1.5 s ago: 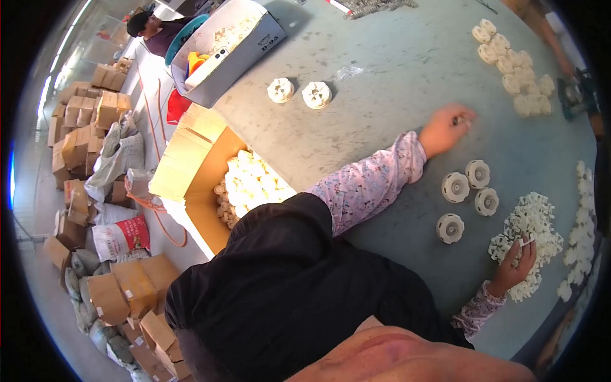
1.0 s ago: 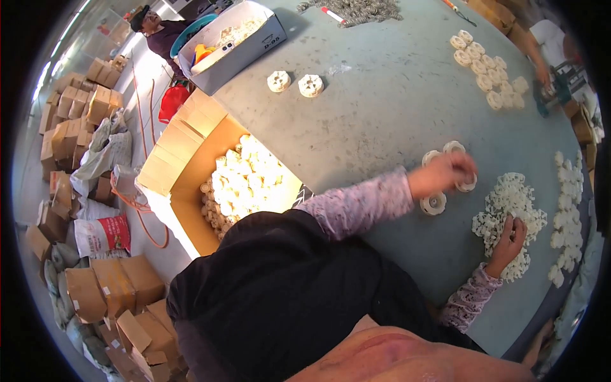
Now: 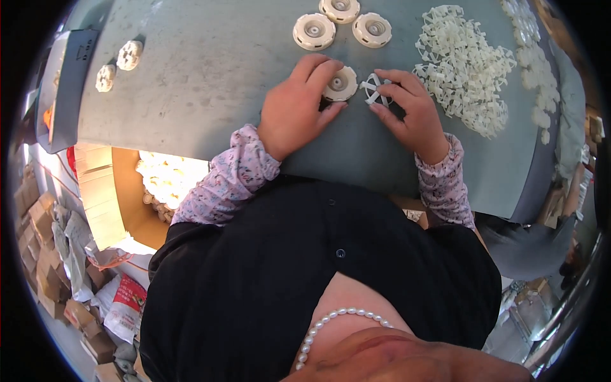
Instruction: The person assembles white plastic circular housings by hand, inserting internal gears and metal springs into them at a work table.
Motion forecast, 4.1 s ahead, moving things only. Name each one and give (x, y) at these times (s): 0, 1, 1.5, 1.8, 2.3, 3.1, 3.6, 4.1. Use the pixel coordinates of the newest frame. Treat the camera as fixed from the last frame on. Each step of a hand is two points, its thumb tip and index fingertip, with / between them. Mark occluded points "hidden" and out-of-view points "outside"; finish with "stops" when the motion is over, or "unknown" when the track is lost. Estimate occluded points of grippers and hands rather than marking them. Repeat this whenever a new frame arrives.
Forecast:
white round housing: (339, 83) (330, 103) (320, 98) (326, 98) (238, 59) (212, 56) stops
white round housing: (314, 32) (314, 32) (314, 32) (314, 32) (314, 32) (329, 108) stops
white spoked plastic gear: (375, 90) (373, 91) (320, 97) (325, 97) (238, 58) (211, 55) stops
white spoked plastic gear: hidden hidden hidden hidden hidden (381, 104) (389, 97) (375, 121)
left hand: (339, 104)/(340, 67) (322, 119)/(317, 82) (313, 108)/(319, 74) (320, 118)/(314, 74) (270, 73)/(248, 35) (327, 132)/(334, 87) (327, 121)/(328, 84) (323, 134)/(321, 87)
right hand: (374, 107)/(382, 91) (374, 111)/(376, 77) (327, 114)/(327, 85) (339, 116)/(339, 79) (402, 80)/(408, 58) (364, 119)/(370, 88) (382, 117)/(381, 92) (373, 132)/(383, 97)

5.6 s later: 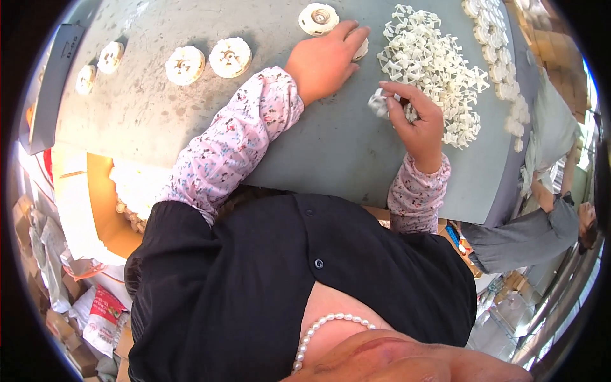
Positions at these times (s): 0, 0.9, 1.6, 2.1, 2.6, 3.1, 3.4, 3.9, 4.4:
white round housing: (358, 47) (314, 103) (299, 92) outside stops
white round housing: (318, 19) (318, 19) (318, 19) (324, 18) (311, 77) (309, 106) stops
white spoked plastic gear: (383, 102) (357, 101) (301, 90) outside stops
white spoked plastic gear: hidden hidden hidden (412, 88) (360, 95) (351, 100) (354, 94) (334, 116) (311, 109)
left hand: (354, 65)/(364, 33) (316, 129)/(317, 81) (297, 108)/(302, 69) (326, 40)/outside (315, 100)/(319, 59) (311, 135)/(318, 86) (314, 126)/(315, 93) (309, 138)/(314, 88) (309, 128)/(312, 89)
right hand: (387, 102)/(386, 82) (361, 125)/(360, 90) (372, 99)/(373, 70) (397, 84)/(413, 59) (357, 114)/(366, 80) (363, 115)/(366, 79) (355, 113)/(357, 78) (342, 131)/(335, 96) (319, 132)/(314, 101)

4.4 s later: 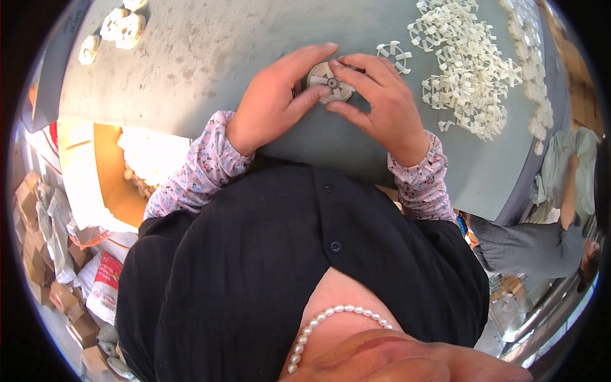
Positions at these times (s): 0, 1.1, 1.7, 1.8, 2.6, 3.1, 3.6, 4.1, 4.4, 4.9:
white round housing: (330, 83) hidden outside stops
white round housing: hidden hidden hidden hidden (245, 104) (245, 104) (245, 104) (245, 104) (245, 104) (263, 92)
white spoked plastic gear: (330, 82) hidden outside outside outside outside outside hidden hidden hidden
small bunch of metal springs: hidden hidden hidden hidden (224, 48) (301, 65) (286, 51) (251, 49) (282, 69) (317, 88)

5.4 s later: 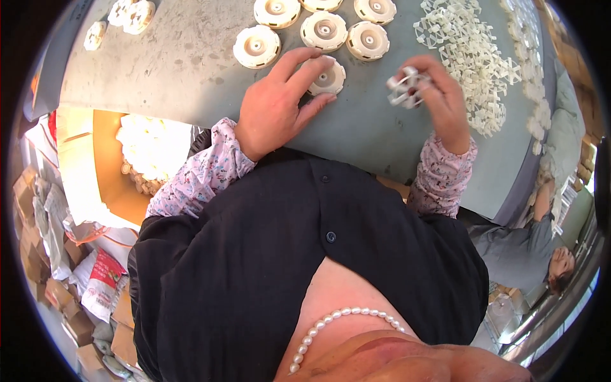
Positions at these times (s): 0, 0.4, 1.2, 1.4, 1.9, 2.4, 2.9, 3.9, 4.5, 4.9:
white round housing: (326, 77) (325, 91) (322, 91) (327, 116) (329, 121) (329, 121) (329, 121) (329, 121) (327, 126) (241, 120)
white round housing: (324, 31) (324, 31) (324, 31) (324, 31) (329, 33) (323, 63) (323, 70) (317, 70) (322, 79) (213, 87)
white spoked plastic gear: (407, 87) (374, 89) (322, 90) (328, 115) (329, 121) (329, 121) (329, 121) (329, 121) (327, 126) (241, 120)
white spoked plastic gear: hidden hidden hidden hidden (424, 82) (425, 69) (430, 61) (317, 70) (323, 79) (214, 87)
white spoked plastic gear: hidden hidden hidden hidden hidden (404, 55) (389, 65) stops
left hand: (327, 101)/(331, 61) (324, 113)/(331, 71) (317, 105)/(319, 69) (318, 122)/(322, 82) (335, 65)/(344, 24) (323, 86)/(331, 43) (323, 94)/(332, 51) (310, 80)/(309, 47) (332, 148)/(344, 92) (259, 132)/(234, 84)
right hand: (419, 79)/(410, 62) (379, 110)/(372, 73) (330, 115)/(326, 77) (371, 102)/(374, 63) (425, 89)/(427, 63) (421, 79)/(426, 55) (436, 68)/(443, 48) (330, 91)/(318, 55) (355, 79)/(339, 52) (260, 81)/(238, 62)

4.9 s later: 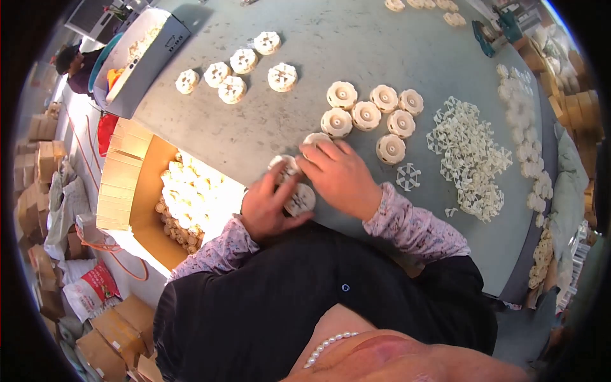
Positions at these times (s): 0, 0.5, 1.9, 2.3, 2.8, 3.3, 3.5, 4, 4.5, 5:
white round housing: (316, 144) (334, 146) stops
white round housing: (299, 199) (249, 94) hidden hidden hidden hidden hidden hidden hidden hidden
white round housing: (284, 169) (265, 41) hidden hidden hidden hidden hidden hidden hidden hidden
white spoked plastic gear: (299, 199) (249, 93) hidden hidden hidden hidden hidden hidden hidden hidden
white spoked plastic gear: (284, 169) (268, 41) hidden hidden hidden hidden hidden hidden hidden hidden
tangled bunch of metal springs: hidden hidden (338, 194) (338, 197) (242, 80) (247, 92) (319, 159) (359, 197) (366, 196) (363, 193)
small clump of metal springs: hidden hidden (282, 62) (282, 62) (285, 61) (378, 71) stops
metal coil spring: hidden hidden hidden hidden hidden hidden hidden (389, 172) (396, 147) (387, 146)
left hand: (309, 211)/(300, 171) (306, 77)/(307, 56) (326, 142)/(362, 164) (354, 177)/(364, 185) (245, 79)/(240, 73) (252, 81)/(254, 80) (325, 142)/(327, 137) (375, 171)/(382, 178) (378, 172)/(392, 181) (375, 160)/(390, 178)
right hand: (317, 173)/(305, 156) (314, 52)/(309, 32) (333, 192)/(336, 168) (411, 175)/(419, 166) (289, 74)/(283, 50) (374, 82)/(368, 63) (361, 149)/(356, 119) (387, 184)/(379, 160) (397, 155)/(400, 142) (379, 185)/(381, 166)

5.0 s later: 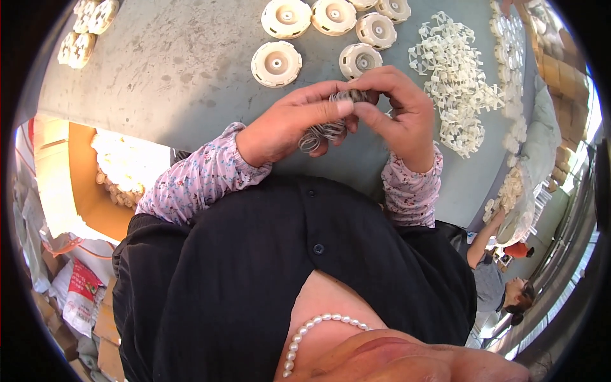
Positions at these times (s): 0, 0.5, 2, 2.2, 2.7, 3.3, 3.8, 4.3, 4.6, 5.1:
metal coil spring: hidden (368, 103) (380, 30) (376, 29) (376, 29) (376, 29) (376, 29) (376, 29) hidden hidden
metal coil spring: hidden hidden hidden hidden (394, 46) (338, 12) (333, 14) stops
metal coil spring: hidden hidden hidden hidden hidden hidden (355, 92) (409, 58) (328, 18) (279, 15)
left hand: (343, 83)/(363, 107) (346, 85)/(361, 109) (356, 111)/(359, 122) (346, 88)/(354, 100) (343, 84)/(356, 109) (351, 96)/(358, 108) (335, 69)/(348, 114) (345, 88)/(340, 137) (360, 111)/(353, 140) (351, 91)/(360, 116)
right hand: (348, 118)/(351, 90) (370, 118)/(371, 92) (386, 55)/(383, 30) (353, 113)/(354, 84) (392, 59)/(385, 30) (347, 25)/(349, 12) (362, 106)/(362, 76) (397, 77)/(404, 57) (334, 28)/(332, 17) (349, 63)/(346, 41)

